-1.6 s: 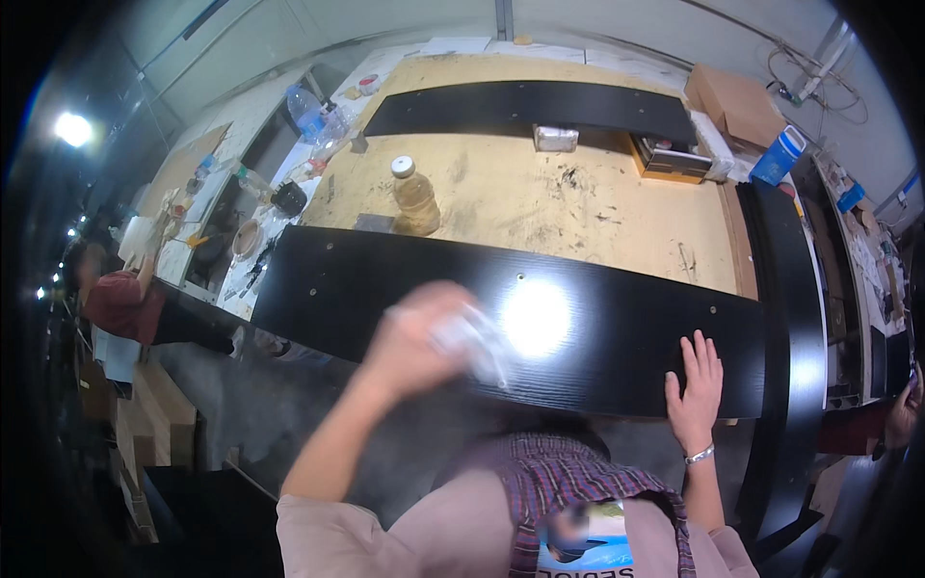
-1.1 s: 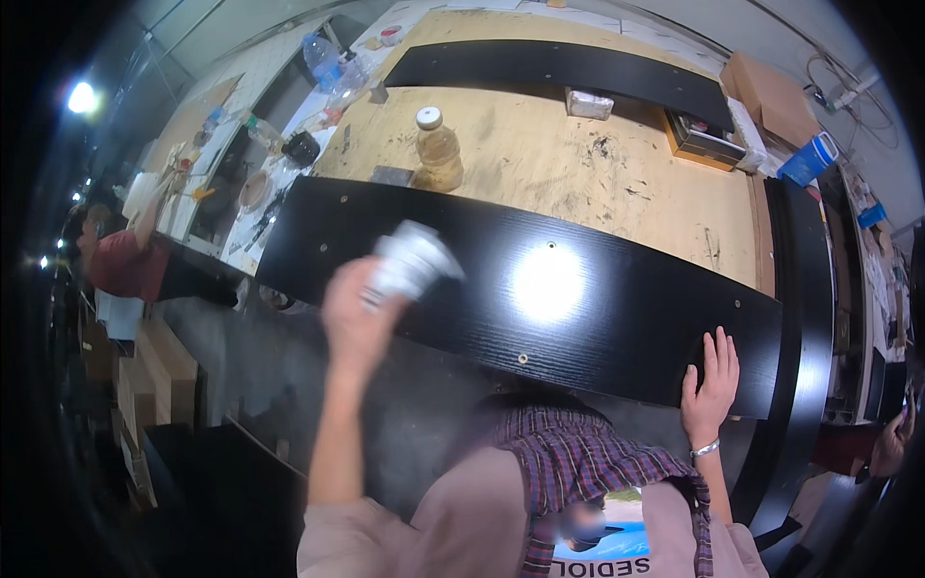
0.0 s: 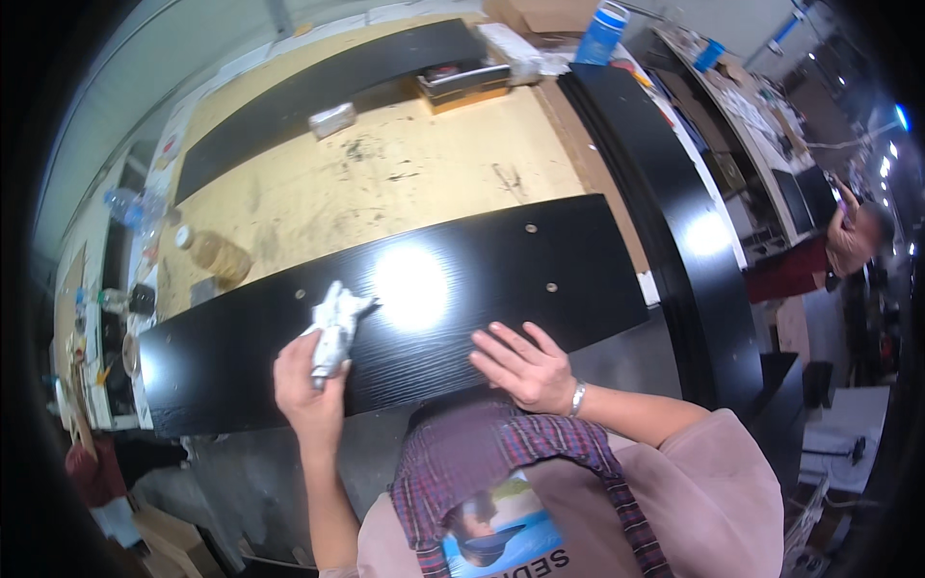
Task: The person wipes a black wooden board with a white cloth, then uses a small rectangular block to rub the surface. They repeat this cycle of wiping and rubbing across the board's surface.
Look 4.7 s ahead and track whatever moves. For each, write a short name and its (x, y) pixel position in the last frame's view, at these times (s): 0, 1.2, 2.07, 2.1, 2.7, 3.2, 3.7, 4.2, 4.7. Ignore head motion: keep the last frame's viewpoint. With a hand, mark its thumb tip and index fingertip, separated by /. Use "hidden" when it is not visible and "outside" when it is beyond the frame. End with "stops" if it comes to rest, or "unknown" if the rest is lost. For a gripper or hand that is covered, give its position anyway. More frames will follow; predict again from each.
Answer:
white cloth: (335, 329) (614, 296) (594, 186) (588, 183) (489, 274) (396, 321) (227, 346) (195, 336) (170, 348)
long black wooden board: (405, 321) (388, 309) (385, 308) (387, 309) (376, 328) stops
left hand: (343, 366)/(322, 335) (589, 314)/(618, 285) (585, 229)/(606, 208) (585, 234)/(607, 215) (444, 256)/(464, 253) (330, 335)/(333, 318) (219, 357)/(206, 352) (196, 346)/(196, 351) (145, 366)/(151, 364)
right hand: (494, 374)/(475, 352) (631, 307)/(618, 292) (634, 306)/(618, 288) (634, 306)/(618, 289) (631, 301)/(636, 281) (397, 324)/(401, 319) (216, 334)/(220, 315) (178, 322)/(184, 304) (179, 302)/(179, 283)

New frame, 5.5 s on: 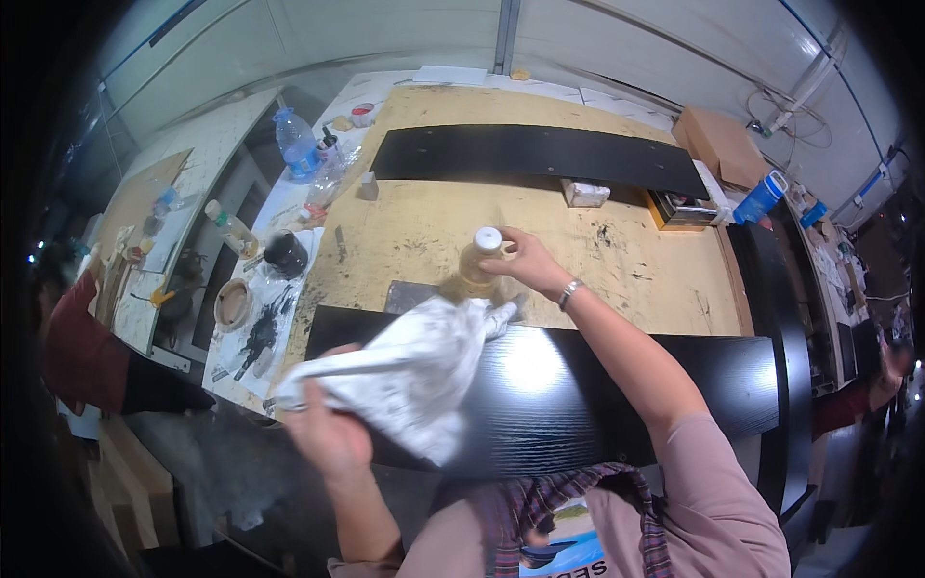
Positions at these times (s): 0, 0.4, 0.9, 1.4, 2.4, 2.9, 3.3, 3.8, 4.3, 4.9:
white cloth: (408, 376) (411, 381) (438, 374) (443, 380) (328, 357) (434, 352) (395, 383) (356, 483) (525, 486) (501, 493)
white-capped bottle of amber liquid: (483, 264) (476, 275) (529, 257) (533, 247) (487, 271) stops
left hand: (308, 377)/(317, 354) (368, 353)/(382, 342) (407, 335)/(425, 325) (414, 340)/(430, 328) (402, 359)/(403, 328) (520, 358)/(513, 324) (468, 397)/(458, 364) (400, 482)/(395, 463) (523, 493)/(542, 470) (511, 487)/(529, 465)
right hand: (482, 262)/(490, 247) (461, 272)/(461, 251) (470, 315)/(473, 307) (472, 308)/(479, 301) (560, 307)/(569, 296) (578, 324)/(595, 346) stops

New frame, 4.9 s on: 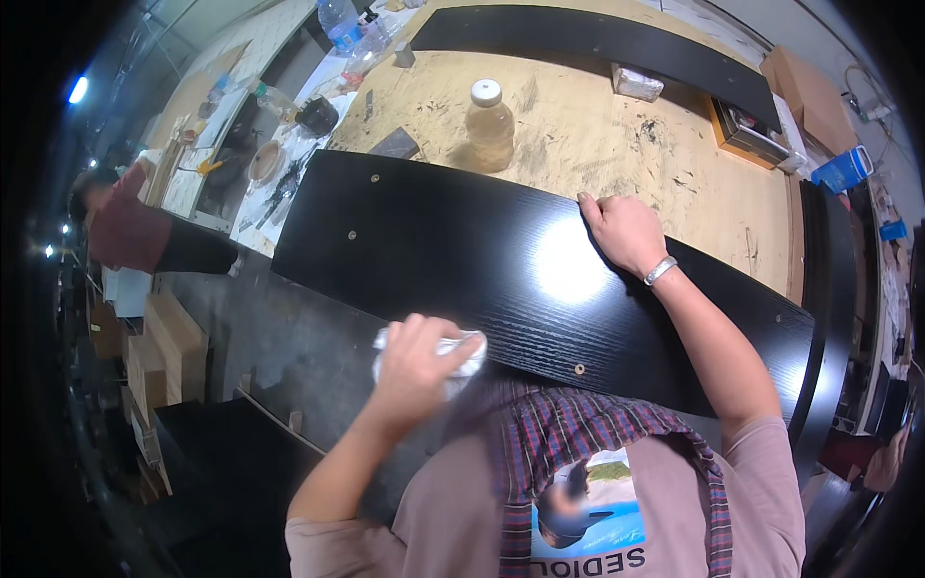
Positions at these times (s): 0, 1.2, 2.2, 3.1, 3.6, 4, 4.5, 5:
white cloth: (434, 358) (267, 234) (506, 220) (742, 295) (767, 277) (771, 279) (784, 318) (769, 352)
long black wooden board: (542, 282) (524, 269) (650, 298) (703, 328) (711, 345) (713, 343) (710, 335) (699, 324)
left hand: (448, 357)/(473, 338) (319, 181)/(315, 181) (579, 305)/(619, 286) (723, 351)/(755, 347) (779, 310)/(789, 300) (785, 306)/(791, 299) (757, 374)/(782, 374) (731, 414)/(770, 424)
right hand: (582, 195)/(604, 229) (593, 203)/(611, 230) (662, 215)/(667, 209) (779, 395)/(766, 394) (780, 391)/(767, 392) (775, 388)/(761, 395) (772, 389)/(764, 383) (784, 407)/(771, 375)

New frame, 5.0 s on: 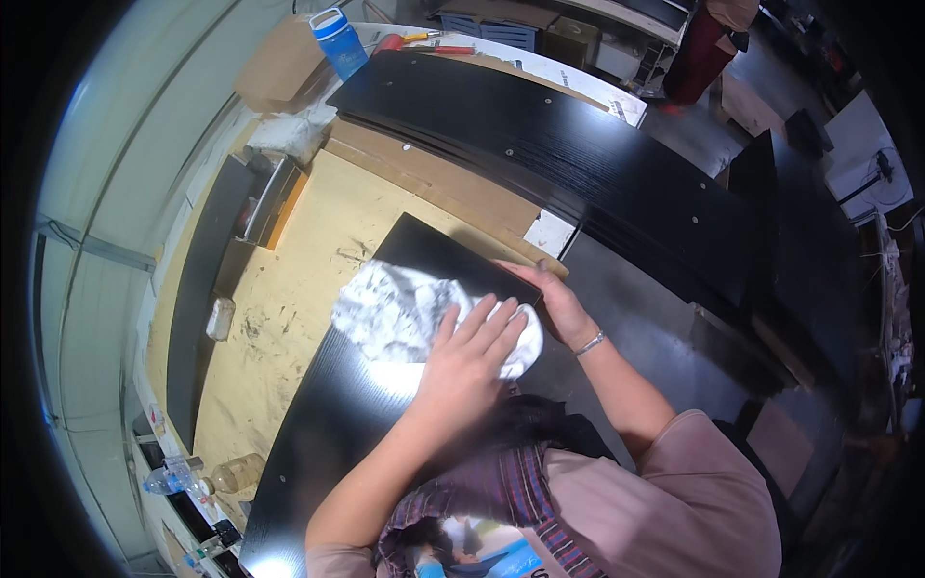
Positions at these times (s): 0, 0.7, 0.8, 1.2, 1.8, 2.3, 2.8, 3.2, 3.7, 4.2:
white cloth: (416, 318) (360, 285) (334, 300) (267, 409) (287, 479) (295, 490) (294, 476) (279, 475) (284, 484) (320, 441)
long black wooden board: (369, 402) (361, 409) (365, 405) (363, 404) (361, 433) (359, 433) (359, 434) (357, 435) (357, 436) (364, 430)
left hand: (490, 374)/(526, 316) (434, 305)/(455, 267) (405, 298)/(415, 259) (323, 407)/(304, 381) (352, 492)/(335, 471) (356, 497)/(347, 472) (343, 499)/(340, 467) (317, 499)/(317, 469) (341, 467)/(302, 447) (391, 444)/(380, 415)
right hand: (534, 257)/(492, 263) (506, 267)/(505, 237) (490, 273)/(498, 242) (494, 257)/(510, 259) (511, 254)/(521, 256) (505, 253)/(513, 250) (507, 252)/(514, 246) (509, 249)/(522, 250) (511, 244)/(521, 245) (505, 249)/(519, 250)

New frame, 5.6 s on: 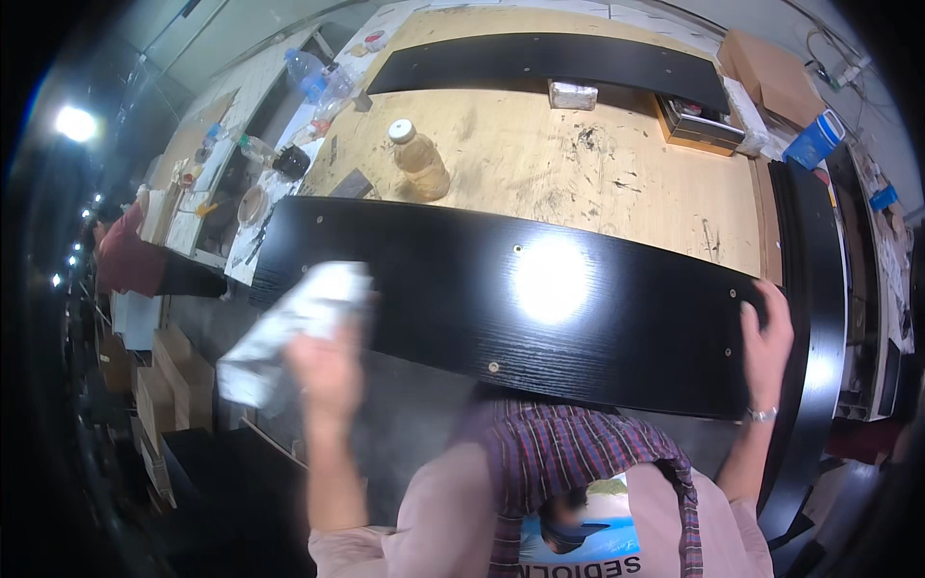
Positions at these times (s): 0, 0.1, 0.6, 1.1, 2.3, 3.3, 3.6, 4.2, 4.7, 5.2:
white cloth: (296, 327) (438, 355) (270, 317) (435, 307) (420, 303) (422, 301) (422, 298) (407, 293) (345, 299) (324, 305)
small gray rectangular block: hidden hidden hidden hidden (268, 261) (276, 267) (255, 305) (280, 337) (281, 312) (293, 250)
long black wooden board: (520, 303) (515, 306) (502, 295) (428, 280) stops
left hand: (353, 311)/(356, 287) (540, 395)/(555, 349) (269, 333)/(265, 313) (279, 273)/(278, 249) (264, 271)/(264, 249) (272, 277)/(273, 258) (252, 316)/(250, 293) (283, 348)/(270, 331) (280, 330)/(277, 308) (298, 283)/(294, 256)
right hand: (747, 308)/(758, 283) (694, 279)/(704, 248) (604, 254)/(611, 216) (418, 280)/(421, 259) (401, 278)/(401, 254) (408, 272)/(401, 246) (409, 269)/(401, 245) (391, 262)/(385, 244) (333, 282)/(317, 248) (283, 263)/(299, 235)

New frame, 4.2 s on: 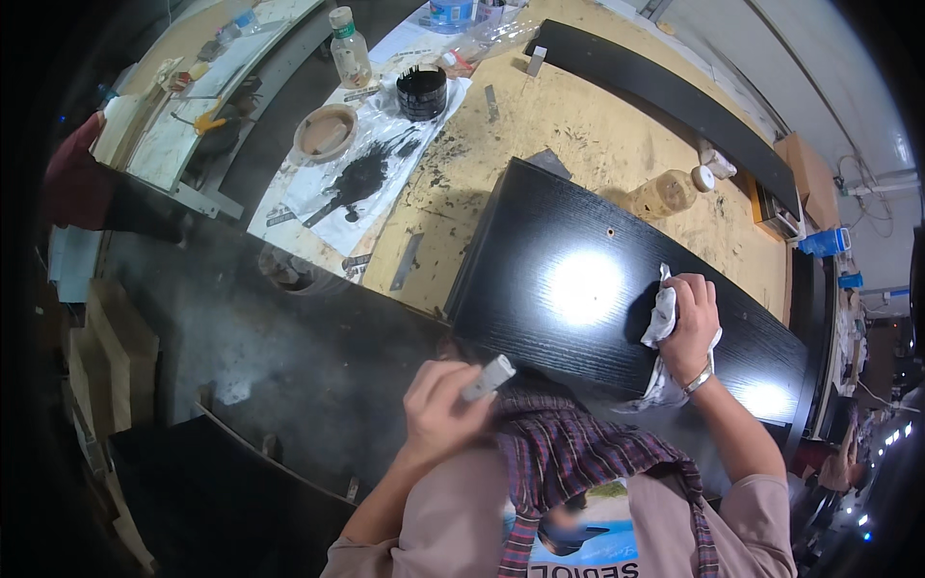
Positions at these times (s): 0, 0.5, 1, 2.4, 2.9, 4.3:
white cloth: (665, 335) (614, 337) (654, 356) (397, 278) (443, 248) (599, 307)
white-capped bottle of amber liquid: (669, 194) (669, 194) (669, 194) (669, 194) (669, 194) (624, 125)
small gray rectangular block: (488, 379) (543, 352) (709, 307) (522, 168) (708, 256) (691, 258)
left hand: (484, 392)/(475, 370) (539, 378)/(531, 343) (669, 337)/(662, 298) (372, 282)/(356, 237) (427, 262)/(418, 211) (628, 180)/(641, 118)
right hand: (662, 304)/(667, 286) (631, 321)/(618, 273) (722, 327)/(691, 281) (516, 184)/(533, 186) (713, 259)/(711, 268) (692, 258)/(692, 254)

